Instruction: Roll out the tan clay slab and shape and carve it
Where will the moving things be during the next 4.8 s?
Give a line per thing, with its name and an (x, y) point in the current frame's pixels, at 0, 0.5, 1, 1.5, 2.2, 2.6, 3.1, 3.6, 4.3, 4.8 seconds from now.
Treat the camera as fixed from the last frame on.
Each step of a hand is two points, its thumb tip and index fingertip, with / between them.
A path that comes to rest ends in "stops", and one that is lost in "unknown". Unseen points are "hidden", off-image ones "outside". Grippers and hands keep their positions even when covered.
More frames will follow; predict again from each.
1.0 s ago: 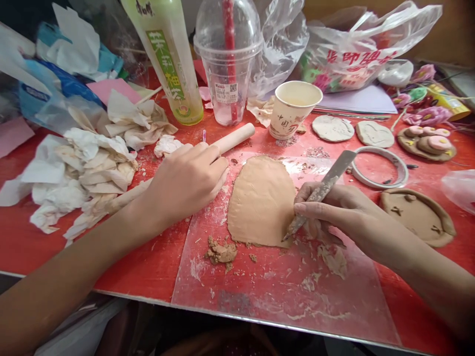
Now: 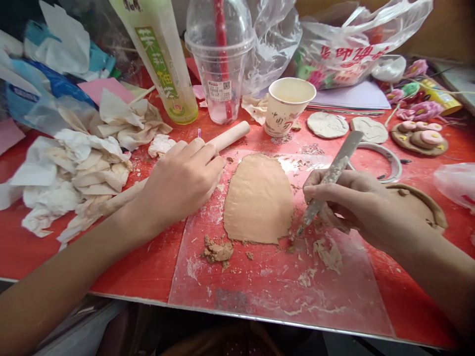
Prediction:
metal clay carving knife: (329, 183) (329, 180) (316, 179) stops
small scrap of tan clay: (290, 249) (290, 249) (290, 249) hidden hidden (294, 207) (265, 237) (260, 217) (250, 203) (243, 195)
left hand: (222, 170)/(217, 171) (222, 172)/(216, 167) (219, 169)/(219, 159) (219, 168)/(220, 154) (218, 169)/(218, 154) (225, 171)/(221, 162) (260, 235)/(257, 228) (257, 228)/(256, 225) (240, 189)/(251, 186) (235, 181)/(245, 176)
right hand: (302, 188)/(321, 206) (303, 180)/(339, 202) (302, 193)/(328, 206) (282, 247)/(306, 254) (293, 251)/(311, 263) (299, 213)/(330, 233) (271, 241)/(277, 259) (284, 221)/(300, 243) (287, 202)/(305, 222) (287, 200)/(307, 219)

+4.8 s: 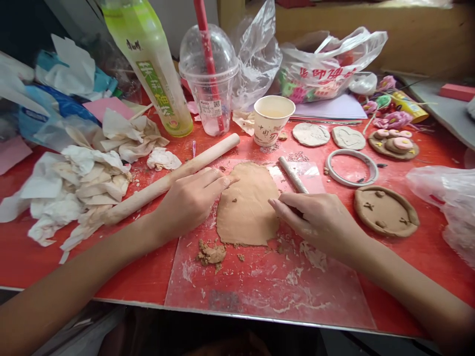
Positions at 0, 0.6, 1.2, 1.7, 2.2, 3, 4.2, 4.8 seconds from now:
left hand: (226, 189)/(236, 183) (232, 199)/(235, 197) (228, 188)/(234, 184) (229, 190)/(220, 193) (220, 183)/(230, 177) (226, 185)/(220, 184) (226, 184)/(221, 186) (227, 188)/(227, 186)
right hand: (274, 204)/(292, 221) (273, 206)/(291, 223) (277, 198)/(295, 216) (290, 185)/(303, 200) (292, 179)/(301, 197) (283, 186)/(291, 202) (280, 191)/(290, 206) (279, 192)/(289, 206)

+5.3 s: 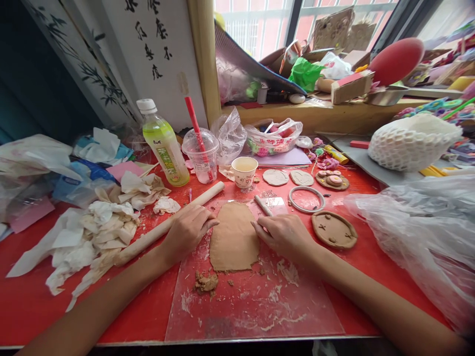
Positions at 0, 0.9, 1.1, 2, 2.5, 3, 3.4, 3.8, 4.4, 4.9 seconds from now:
right hand: (256, 223)/(265, 233) (255, 226)/(265, 237) (255, 226)/(265, 237) (267, 197)/(271, 207) (251, 194)/(240, 183) (266, 180)/(256, 185) (263, 184)/(261, 197) (260, 186)/(255, 195) stops

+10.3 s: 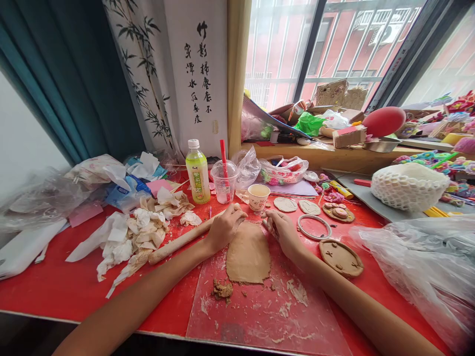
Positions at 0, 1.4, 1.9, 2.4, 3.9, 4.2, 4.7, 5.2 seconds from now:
left hand: (244, 218)/(248, 216) (243, 220)/(247, 213) (246, 222)/(249, 216) (246, 223)/(248, 215) (248, 225)/(249, 219) stops
right hand: (268, 212)/(265, 220) (268, 211)/(268, 220) (268, 211)/(267, 221) (268, 212)/(268, 222) (266, 213)/(266, 225) (265, 212)/(267, 227) (253, 222)/(248, 228) (254, 221)/(249, 235)

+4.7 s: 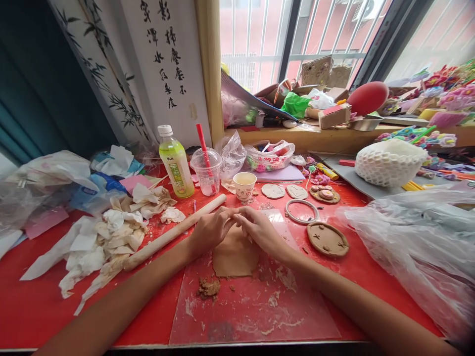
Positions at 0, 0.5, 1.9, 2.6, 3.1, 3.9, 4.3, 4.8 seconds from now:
right hand: (237, 213)/(233, 220) (239, 212)/(235, 227) (240, 213)/(241, 224) (242, 209)/(240, 226) (242, 209)/(241, 227) (240, 210)/(240, 223) stops

